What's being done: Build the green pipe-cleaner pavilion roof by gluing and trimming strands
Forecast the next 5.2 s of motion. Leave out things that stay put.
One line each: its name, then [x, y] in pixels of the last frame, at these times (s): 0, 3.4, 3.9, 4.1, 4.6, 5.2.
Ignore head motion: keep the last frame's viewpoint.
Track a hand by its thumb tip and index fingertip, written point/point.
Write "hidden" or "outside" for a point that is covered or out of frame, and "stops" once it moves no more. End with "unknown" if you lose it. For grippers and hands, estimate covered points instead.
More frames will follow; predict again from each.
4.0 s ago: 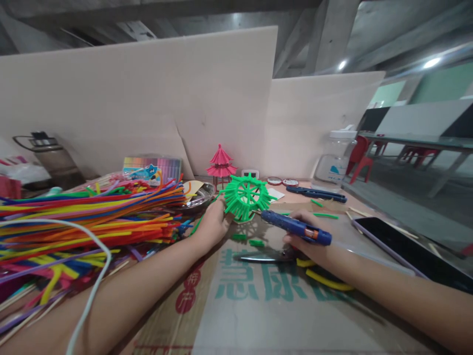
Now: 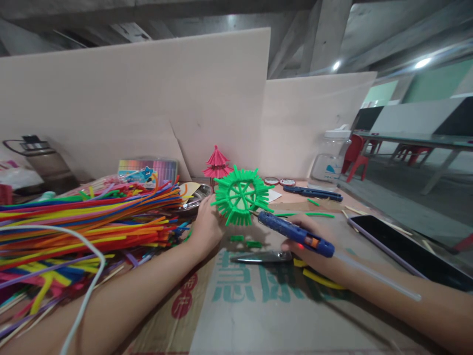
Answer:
blue hot glue gun: [294, 233] [293, 233] [293, 233] [293, 233] [309, 192] [275, 183]
right hand: [279, 242]/[281, 233] [281, 242]/[279, 227] [282, 241]/[279, 227] [282, 241]/[279, 228] [296, 197]/[291, 209] [274, 190]/[279, 193]

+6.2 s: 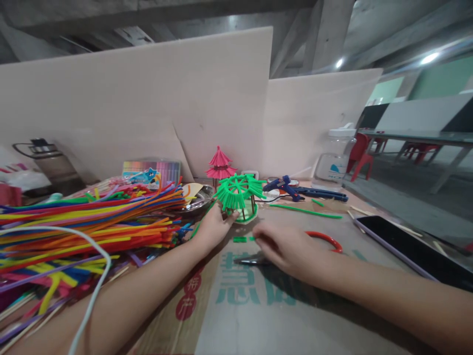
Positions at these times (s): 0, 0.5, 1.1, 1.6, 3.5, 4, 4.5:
short green pipe-cleaner piece: [253, 239] [263, 206] [258, 209] [258, 210] [256, 209] hidden hidden
left hand: [239, 211]/[236, 200] [238, 214]/[242, 206] [239, 215]/[243, 210] [239, 217]/[241, 214] [239, 217]/[240, 209] [241, 215]/[235, 211] [240, 218]/[233, 215]
right hand: [259, 239]/[256, 243] [260, 209]/[264, 219] [259, 215]/[261, 223] [257, 219]/[260, 227] [262, 224]/[253, 210] [283, 192]/[285, 196] [283, 195]/[285, 186]

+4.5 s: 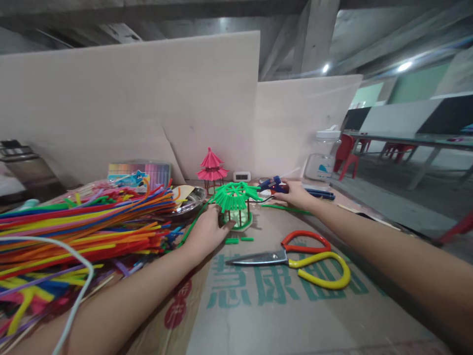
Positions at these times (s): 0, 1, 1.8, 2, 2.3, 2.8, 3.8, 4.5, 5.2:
blue hot glue gun: [273, 185] [289, 217] [285, 223] stops
left hand: [232, 221]/[225, 218] [225, 218]/[227, 206] [222, 219]/[226, 208] [222, 219]/[227, 206] [222, 220]/[226, 208] [224, 218]/[227, 204] stops
right hand: [274, 196]/[277, 188] [278, 225]/[281, 227] [272, 230]/[281, 227] [272, 231]/[281, 228] [272, 231]/[283, 230] [273, 232]/[284, 232] [271, 233]/[279, 232] stops

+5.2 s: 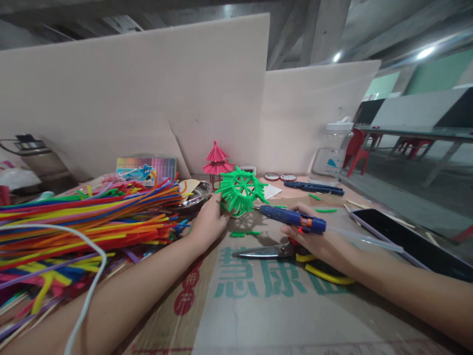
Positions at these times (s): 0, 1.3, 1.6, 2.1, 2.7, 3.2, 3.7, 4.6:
blue hot glue gun: [291, 218] [295, 216] [296, 215] [296, 217] hidden [277, 173] [282, 178] [282, 178]
short green pipe-cleaner piece: [315, 196] [315, 196] [315, 196] [315, 196] hidden hidden hidden [287, 173]
left hand: [230, 211]/[232, 196] [231, 211]/[234, 201] [231, 212]/[235, 200] [231, 211]/[234, 198] [232, 208]/[229, 199] [233, 210]/[227, 205] [236, 210]/[229, 207] [240, 212]/[236, 203]
right hand: [278, 226]/[287, 222] [279, 222]/[293, 221] [279, 223]/[292, 222] [278, 223]/[288, 221] [293, 199]/[294, 203] [275, 184]/[282, 185] [310, 186]/[313, 188] [288, 177]/[290, 186]

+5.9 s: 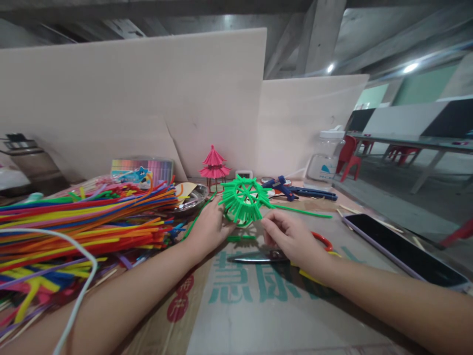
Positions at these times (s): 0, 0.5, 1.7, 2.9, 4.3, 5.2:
right hand: [262, 219]/[266, 234] [260, 221]/[264, 235] [257, 215]/[256, 233] [255, 220]/[259, 234] [270, 224]/[253, 204] [271, 227]/[254, 213]

